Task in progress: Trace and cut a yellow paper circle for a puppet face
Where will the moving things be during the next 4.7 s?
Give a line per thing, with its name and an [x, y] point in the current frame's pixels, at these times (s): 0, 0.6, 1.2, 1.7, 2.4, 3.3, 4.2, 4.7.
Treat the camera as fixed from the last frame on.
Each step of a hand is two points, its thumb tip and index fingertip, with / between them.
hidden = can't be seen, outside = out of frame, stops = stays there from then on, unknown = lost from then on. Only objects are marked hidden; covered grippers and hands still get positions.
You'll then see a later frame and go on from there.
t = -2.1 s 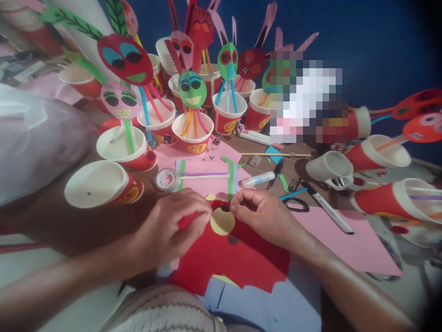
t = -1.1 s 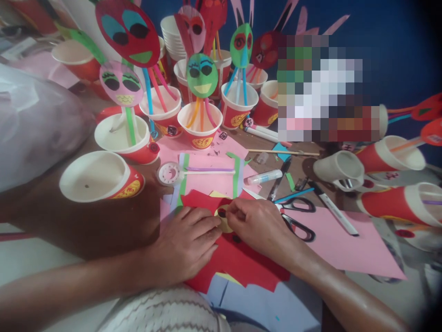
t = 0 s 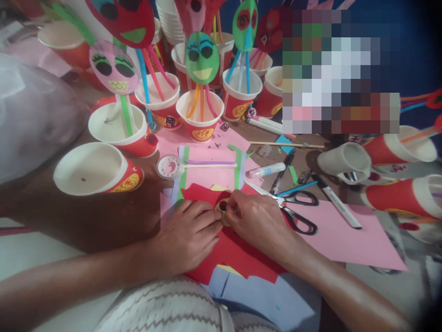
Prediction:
white glue stick: [269, 170] [269, 170] [269, 170] [269, 170] [269, 170] [265, 170] [297, 163] [310, 171]
black-handled scissors: [287, 205] [287, 205] [287, 205] [287, 205] [282, 199] [319, 207] stops
left hand: [218, 233]/[224, 224] [218, 232]/[223, 228] [219, 231]/[221, 230] [218, 231]/[220, 230] [217, 232]/[227, 220] [244, 209]/[258, 209] [218, 170]/[221, 177] [181, 144]/[190, 154]
right hand: [235, 204]/[233, 206] [235, 204]/[234, 204] [242, 225]/[229, 223] [242, 226]/[236, 222] [265, 197]/[261, 194] [263, 175]/[260, 164] [313, 152]/[304, 152] [285, 166]/[279, 169]

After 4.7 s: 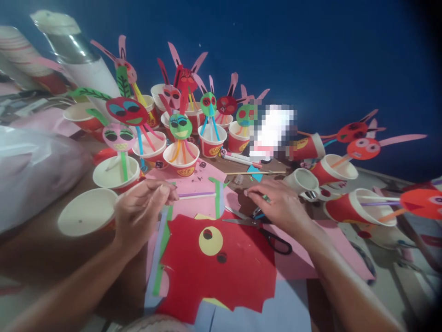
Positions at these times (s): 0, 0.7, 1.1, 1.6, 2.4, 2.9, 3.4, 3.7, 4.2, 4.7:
black and red paper eye cutout: [222, 257] [222, 257] [220, 244] [219, 227] [204, 211] [203, 205] [207, 207] [211, 209] [215, 206] [218, 207]
white glue stick: [263, 196] [257, 190] [257, 190] [257, 190] [258, 190] [238, 200] [222, 225] [224, 222] [227, 221] [227, 222]
left hand: [165, 187]/[172, 193] [198, 214]/[197, 224] [199, 216]/[198, 227] [216, 227]/[224, 235] [205, 209]/[209, 212] [201, 205]/[205, 204] [205, 207]/[210, 203] [207, 213]/[215, 204] [210, 221]/[223, 207] [211, 222]/[223, 207]
right hand: [252, 193]/[248, 196] [226, 260]/[229, 249] [230, 254]/[232, 259] [231, 233]/[226, 237] [261, 194]/[256, 187] [244, 206]/[235, 193] [222, 229]/[222, 217] [224, 223]/[224, 214] [226, 224]/[226, 214] [226, 224]/[227, 219]

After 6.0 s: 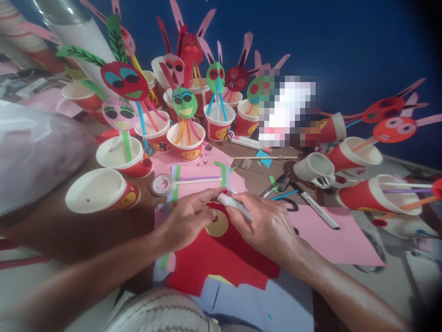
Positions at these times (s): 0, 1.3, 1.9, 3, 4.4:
black and red paper eye cutout: [224, 192] [225, 191] [225, 191] [225, 189] [222, 201]
white glue stick: [235, 206] [237, 204] [240, 200] [238, 201] [236, 181]
left hand: [219, 211]/[230, 191] [220, 212]/[229, 189] [219, 212]/[228, 189] [222, 211]/[230, 187] [219, 201]/[213, 202]
right hand: [232, 206]/[233, 205] [233, 203]/[235, 204] [236, 200]/[239, 199] [233, 202]/[234, 200] [236, 194]/[232, 173]

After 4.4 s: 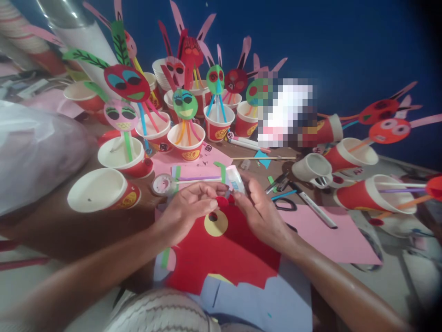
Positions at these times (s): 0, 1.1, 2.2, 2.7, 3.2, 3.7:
black and red paper eye cutout: [222, 200] [232, 196] [227, 196] [227, 196] [226, 195] [224, 191]
white glue stick: [235, 181] [218, 180] [217, 184] stops
left hand: [219, 200]/[213, 201] [228, 197]/[225, 197] [220, 195]/[218, 196] [220, 196]/[217, 197] [219, 196]/[217, 195] [218, 193]/[216, 194]
right hand: [236, 193]/[232, 173] [233, 195]/[230, 215] [226, 202]/[230, 207] [228, 202]/[233, 207] [230, 198]/[231, 204] [227, 200]/[232, 205]

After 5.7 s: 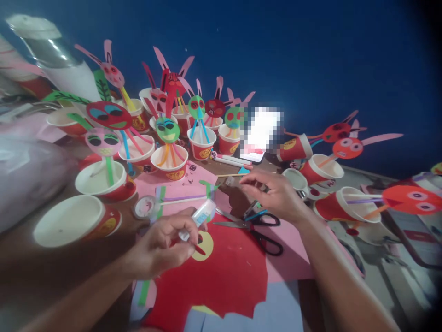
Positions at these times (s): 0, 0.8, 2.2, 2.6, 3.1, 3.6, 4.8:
black and red paper eye cutout: [200, 250] [198, 256] [194, 215] [196, 215] [199, 219] [205, 213] [201, 227]
white glue stick: [200, 218] [203, 223] [233, 170] [226, 168] stops
clear glue cap: [231, 182] [223, 211] [223, 169] [216, 168] stops
left hand: [192, 246]/[193, 249] [194, 252]/[193, 253] [192, 215]/[192, 216] [194, 215]/[191, 215] [196, 218]/[194, 222] [196, 218]/[194, 221] [199, 225]/[196, 229]
right hand: [244, 194]/[238, 191] [230, 216]/[216, 210] [245, 173]/[243, 167] [235, 186]/[230, 181] [214, 223]/[203, 227] [209, 212]/[215, 215] [209, 223]/[204, 226]

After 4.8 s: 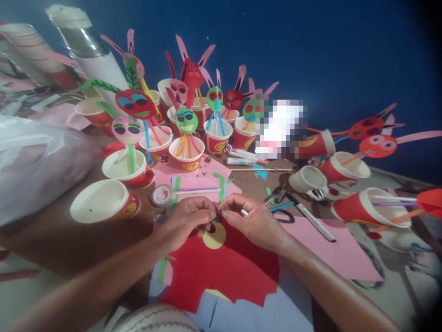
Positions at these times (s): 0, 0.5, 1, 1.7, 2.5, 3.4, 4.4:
black and red paper eye cutout: [218, 216] [213, 202] [219, 205] [223, 233] stops
left hand: [216, 214]/[212, 218] [206, 202]/[205, 205] [212, 207]/[212, 208] [221, 262]/[222, 256] [221, 267]/[222, 253] [220, 270]/[219, 255] [219, 267]/[219, 255]
right hand: [225, 213]/[221, 215] [224, 203]/[224, 207] [226, 203]/[230, 210] [232, 233]/[233, 240] [234, 231]/[231, 237] [234, 232]/[232, 238] [234, 231]/[235, 238]

